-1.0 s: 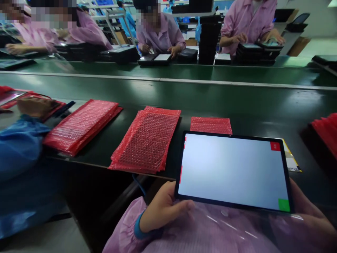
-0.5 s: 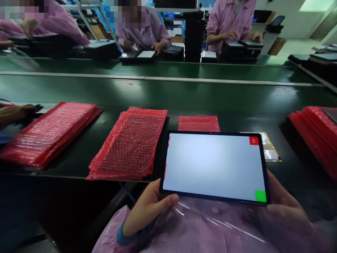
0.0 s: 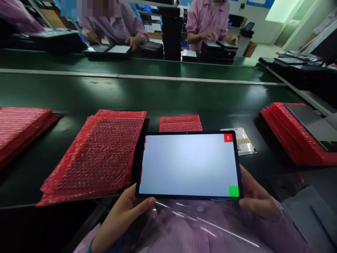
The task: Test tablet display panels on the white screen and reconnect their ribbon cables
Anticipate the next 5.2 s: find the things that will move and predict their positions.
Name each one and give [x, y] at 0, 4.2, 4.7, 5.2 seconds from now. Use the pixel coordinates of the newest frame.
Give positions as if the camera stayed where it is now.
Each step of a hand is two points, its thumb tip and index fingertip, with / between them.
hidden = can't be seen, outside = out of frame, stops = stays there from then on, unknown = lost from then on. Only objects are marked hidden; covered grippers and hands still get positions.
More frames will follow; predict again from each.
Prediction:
tablet display panel: [189, 165] [197, 177] [189, 163] [184, 160]
left hand: [158, 196]/[152, 198] [151, 229]/[158, 205] unknown

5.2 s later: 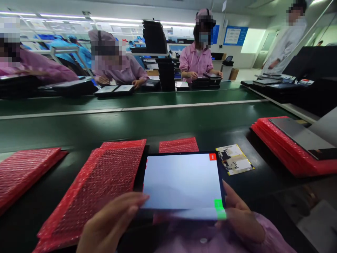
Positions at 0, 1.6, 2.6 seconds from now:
left hand: [143, 200]/[145, 197] [140, 209]/[137, 228] [145, 202]/[133, 176]
right hand: [222, 215]/[217, 180] [228, 218]/[222, 183] unknown

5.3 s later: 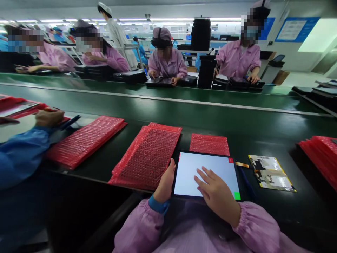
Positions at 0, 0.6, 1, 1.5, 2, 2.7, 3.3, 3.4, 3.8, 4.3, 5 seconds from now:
tablet display panel: [205, 176] [207, 175] [205, 176] [203, 177] [201, 177] [211, 178] [225, 168] [226, 166] [216, 162] stops
orange ribbon cable: [242, 164] [242, 164] [242, 164] [242, 164] [242, 164] [242, 164] [242, 164] [242, 164] [242, 164] [226, 155] [226, 156]
left hand: [176, 159]/[191, 163] [170, 159]/[184, 159] unknown
right hand: [202, 186]/[192, 179] [180, 177]/[176, 160] [177, 178]/[178, 157] [211, 206]/[203, 200] [269, 166]/[260, 158] [242, 179]/[235, 172] [254, 179]/[250, 178] [254, 177]/[249, 171] [235, 187]/[223, 177] [210, 191]/[210, 180] [209, 192]/[209, 180]

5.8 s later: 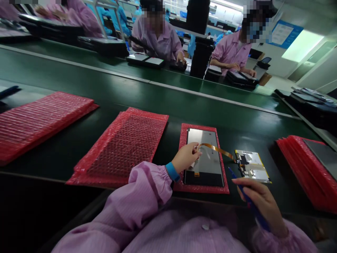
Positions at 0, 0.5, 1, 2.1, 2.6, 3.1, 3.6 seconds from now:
orange ribbon cable: [216, 148] [214, 148] [214, 148] hidden [293, 194] stops
blue pen-shaped tool: [250, 201] [217, 173] [216, 174] [226, 177] stops
red bubble wrap bag: [125, 146] [125, 146] [125, 146] [125, 146] [131, 148] [129, 150] [177, 157]
left hand: [200, 154]/[201, 146] [197, 150]/[197, 144] [197, 150]/[197, 145] [145, 137]/[144, 128] [104, 133]/[98, 136] [106, 136]/[100, 140] [128, 133]/[129, 136]
right hand: [239, 184]/[230, 179] [203, 163]/[207, 173] [203, 163]/[207, 176] [262, 162]/[263, 154] unknown

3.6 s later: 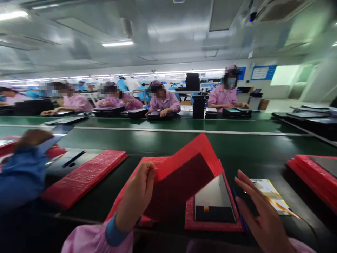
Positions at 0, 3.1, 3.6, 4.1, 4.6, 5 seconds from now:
tablet display panel: [178, 186] hidden [208, 187] [210, 186] stops
orange ribbon cable: [279, 205] [279, 205] [279, 205] [256, 187] [219, 184] [214, 184]
red bubble wrap bag: [179, 179] hidden [210, 190] [212, 191] [210, 188] [210, 188]

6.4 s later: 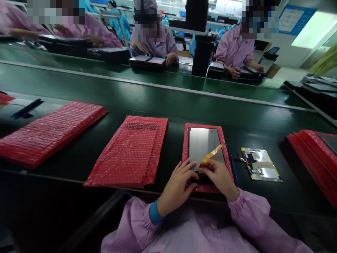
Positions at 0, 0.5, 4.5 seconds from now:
tablet display panel: [206, 153] [206, 153] [199, 157]
left hand: [194, 184]/[198, 181] [192, 183]/[204, 176] [193, 180]/[191, 181]
right hand: [200, 168]/[199, 167] [200, 169]/[199, 169] [229, 186]/[221, 173]

